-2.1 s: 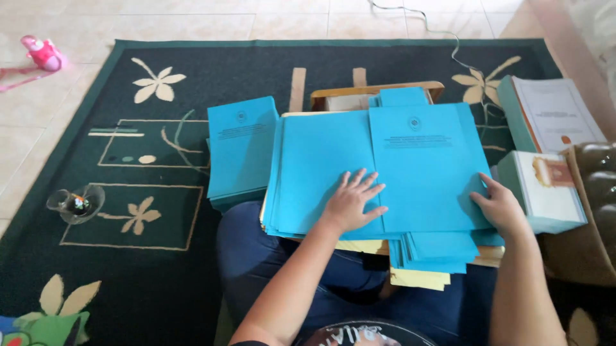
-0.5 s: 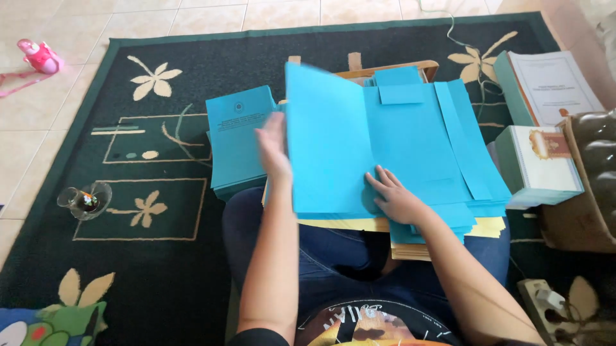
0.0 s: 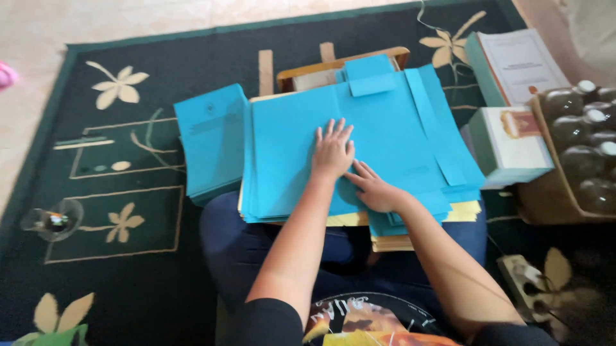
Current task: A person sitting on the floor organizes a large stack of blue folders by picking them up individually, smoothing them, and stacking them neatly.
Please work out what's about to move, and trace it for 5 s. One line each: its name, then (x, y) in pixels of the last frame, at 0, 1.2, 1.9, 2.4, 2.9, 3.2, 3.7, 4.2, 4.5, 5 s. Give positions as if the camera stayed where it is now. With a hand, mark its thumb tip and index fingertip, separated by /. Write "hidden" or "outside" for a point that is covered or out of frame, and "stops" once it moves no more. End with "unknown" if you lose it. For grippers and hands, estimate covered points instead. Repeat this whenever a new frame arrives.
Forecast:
left hand: (347, 144)/(350, 128) (344, 149)/(345, 129) (345, 145)/(343, 126) (346, 147)/(344, 128) (348, 151)/(344, 129) (347, 152)/(344, 131) (350, 151)/(341, 128) (347, 149)/(338, 127) (349, 149)/(340, 128) (294, 186)/(293, 172)
right hand: (362, 195)/(345, 174) (400, 116)/(410, 92) (410, 161)/(415, 117) (384, 214)/(381, 160) (355, 141)/(370, 110) (342, 104)/(355, 80) (347, 104)/(359, 81) (394, 140)/(422, 117) (409, 192)/(437, 154) (398, 202)/(421, 165)

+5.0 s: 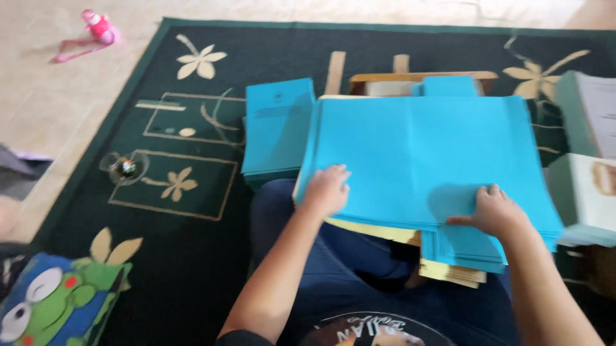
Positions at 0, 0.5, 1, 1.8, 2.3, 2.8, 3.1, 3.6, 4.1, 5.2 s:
blue paper folder: (277, 125) (280, 125) (281, 120) (257, 100) (479, 139) (476, 161) (473, 163) (472, 161) (459, 159) (420, 158)
left hand: (346, 181)/(348, 168) (250, 165)/(237, 167) (252, 164)/(244, 168) (223, 161)/(216, 156) (399, 170)/(399, 155) (423, 202)/(415, 164) (421, 200)/(416, 165) (422, 200)/(416, 164) (418, 189)/(415, 166) (406, 158)/(398, 136)
right hand: (446, 223)/(480, 192) (288, 172)/(293, 167) (298, 176)/(304, 171) (282, 142)/(303, 117) (519, 182)/(537, 156) (508, 194)/(522, 175) (507, 195)/(523, 185) (540, 179)/(538, 176) (419, 200)/(416, 184) (441, 191)/(464, 174)

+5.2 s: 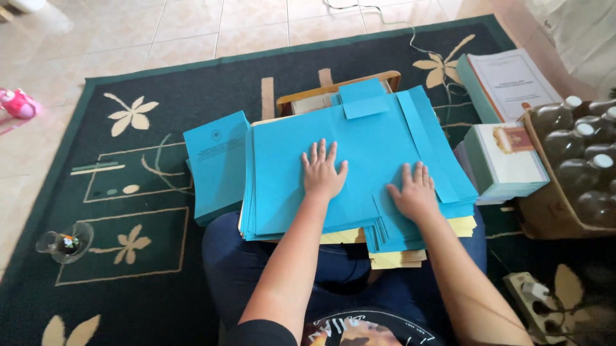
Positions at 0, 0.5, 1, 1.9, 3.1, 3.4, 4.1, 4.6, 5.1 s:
blue paper folder: (356, 161) (348, 160) (345, 166) (348, 168) (349, 165) (352, 165) (352, 166) (345, 164) (358, 174)
left hand: (345, 164)/(334, 145) (344, 163)/(334, 143) (343, 164)/(333, 144) (344, 167)/(332, 147) (344, 165)/(331, 145) (346, 166)/(334, 146) (344, 165)/(330, 146) (341, 164)/(325, 146) (306, 207)/(301, 186)
right hand: (386, 187)/(403, 166) (450, 186)/(453, 165) (415, 160)/(423, 139) (409, 181)/(413, 140) (355, 157)/(368, 130) (348, 119)/(368, 98) (381, 117)/(402, 100) (401, 208)/(413, 161) (391, 201)/(414, 169)

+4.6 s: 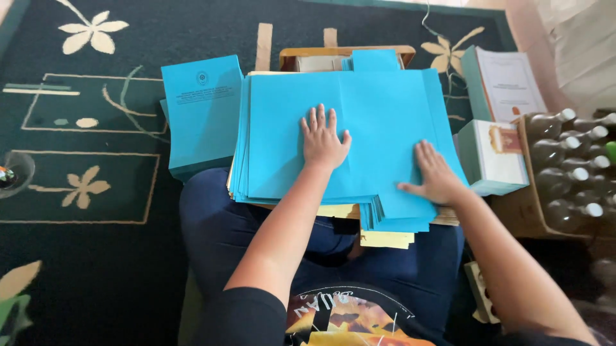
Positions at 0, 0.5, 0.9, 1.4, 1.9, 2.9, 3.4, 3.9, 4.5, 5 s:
blue paper folder: (349, 135) (304, 144) stops
blue paper folder: (202, 111) (202, 111) (212, 115) (219, 115) (216, 115) (417, 110) (402, 147) (399, 145) (402, 147) (402, 141)
left hand: (346, 134)/(332, 112) (305, 173)/(302, 150) (191, 159)/(189, 156) (175, 165)/(176, 169) (178, 161)/(172, 163) (339, 153)/(339, 138) (366, 183)/(357, 151) (366, 186)/(357, 153) (363, 190)/(357, 155) (361, 184)/(359, 155)
right hand: (398, 186)/(417, 142) (389, 178)/(415, 150) (303, 169)/(313, 149) (242, 168)/(251, 168) (236, 171)/(245, 169) (463, 159)/(475, 144) (448, 175)/(453, 163) (445, 176)/(456, 178) (453, 176)/(459, 167) (499, 142)/(454, 148)

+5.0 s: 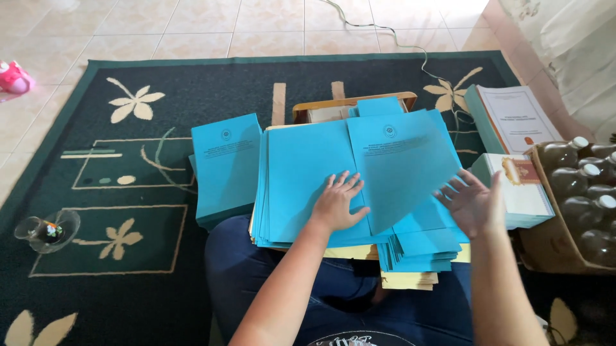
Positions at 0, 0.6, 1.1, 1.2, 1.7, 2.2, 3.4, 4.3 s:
blue paper folder: (404, 167) (371, 171) (364, 175) (360, 174) stops
left hand: (368, 210)/(363, 183) (262, 166)/(274, 179) (353, 185)/(346, 165) (352, 185)/(344, 165) (354, 186)/(344, 164) (358, 188)/(347, 165) stops
right hand: (496, 161)/(455, 170) (351, 209)/(361, 187) (367, 202)/(379, 181) (381, 198)/(398, 178) (427, 190)/(442, 175) (406, 136)/(415, 122) (387, 186)/(410, 153) (368, 127)/(389, 111)

